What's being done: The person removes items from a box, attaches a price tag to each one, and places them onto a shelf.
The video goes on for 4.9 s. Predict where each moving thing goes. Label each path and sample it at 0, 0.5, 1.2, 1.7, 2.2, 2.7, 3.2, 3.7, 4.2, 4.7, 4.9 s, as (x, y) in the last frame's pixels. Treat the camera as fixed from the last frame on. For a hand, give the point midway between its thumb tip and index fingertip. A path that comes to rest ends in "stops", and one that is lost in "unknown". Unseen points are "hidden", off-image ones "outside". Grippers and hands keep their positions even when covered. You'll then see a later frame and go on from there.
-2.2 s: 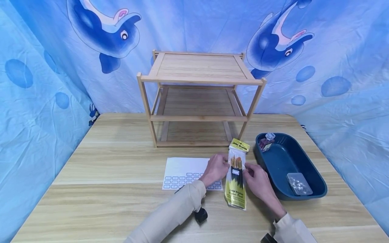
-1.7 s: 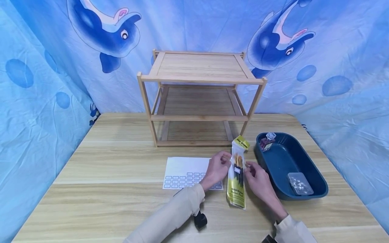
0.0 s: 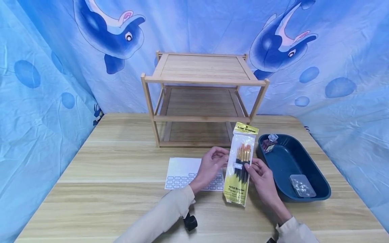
yellow pack of artist brushes: (241, 165) (243, 165) (248, 160) (250, 157) (252, 154) (254, 143) (254, 124) (247, 102) (241, 89) (234, 75) (231, 71)
left hand: (225, 156) (197, 141) (148, 117) (145, 113) (148, 113) stops
right hand: (244, 164) (247, 164) (252, 159) (254, 156) (256, 152) (258, 143) (258, 124) (252, 101) (245, 88) (238, 73) (235, 68)

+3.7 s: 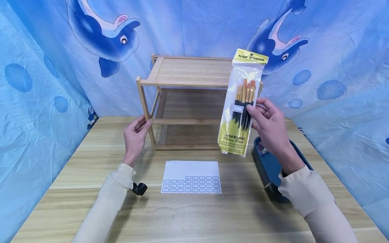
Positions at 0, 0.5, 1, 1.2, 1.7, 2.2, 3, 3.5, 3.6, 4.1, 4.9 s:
yellow pack of artist brushes: (242, 104) (235, 92) (229, 78) (226, 74) (220, 66) (215, 63) (209, 63) (205, 63) (204, 62) (204, 63) (202, 69)
right hand: (247, 104) (239, 91) (232, 76) (230, 71) (224, 64) (218, 60) (213, 60) (209, 58) (209, 57) (208, 57) (204, 62)

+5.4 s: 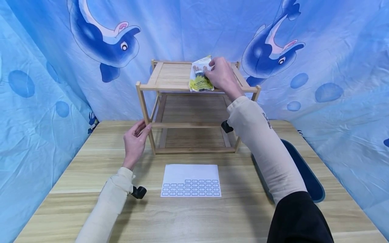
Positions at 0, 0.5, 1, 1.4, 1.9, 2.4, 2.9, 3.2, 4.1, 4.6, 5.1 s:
left hand: (143, 122) (143, 122) (144, 121) (143, 122) (144, 121) (143, 126) (157, 137) (176, 146) (213, 166) (233, 177) (253, 189)
right hand: (203, 66) (208, 64) (213, 66) (222, 78) (237, 100) (248, 113) (257, 120) (260, 124) (268, 135) (272, 138) (273, 143)

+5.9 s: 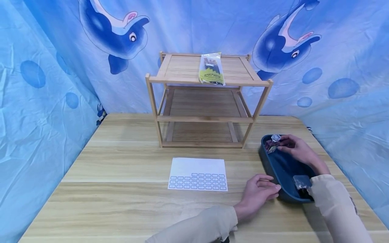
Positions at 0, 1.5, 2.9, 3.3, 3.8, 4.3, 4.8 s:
pink glass perfume bottle: (272, 144) (273, 147) (274, 147) (275, 146) (277, 144) (279, 141) (280, 139)
right hand: (277, 143) (274, 148) (274, 148) (277, 147) (280, 145) (282, 142) (284, 139)

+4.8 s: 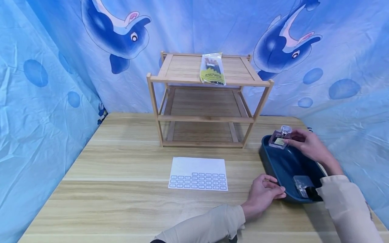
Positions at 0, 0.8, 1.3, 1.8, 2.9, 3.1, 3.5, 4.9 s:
pink glass perfume bottle: (280, 138) (277, 138) (263, 146) (255, 152) (241, 163) (241, 164) (241, 164) (243, 162)
left hand: (280, 187) (280, 187) (278, 189) (265, 188) (210, 150) (205, 149) (196, 145) (176, 155)
right hand: (285, 139) (281, 140) (266, 146) (257, 153) (243, 162) (242, 163) (243, 164) (231, 158)

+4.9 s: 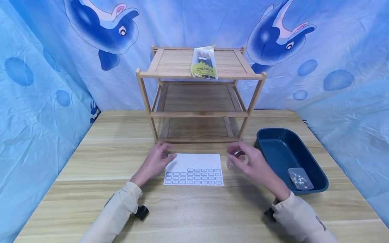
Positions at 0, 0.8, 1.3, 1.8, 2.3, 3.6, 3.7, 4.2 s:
white sheet of price labels: (194, 169) (194, 169) (192, 170) (188, 173) (186, 173) (183, 166) stops
left hand: (171, 153) (169, 156) (167, 160) (163, 162) (160, 163) (158, 155) (160, 156) (167, 161)
right hand: (225, 154) (205, 159) (205, 160) (205, 162) (204, 162) (204, 153) stops

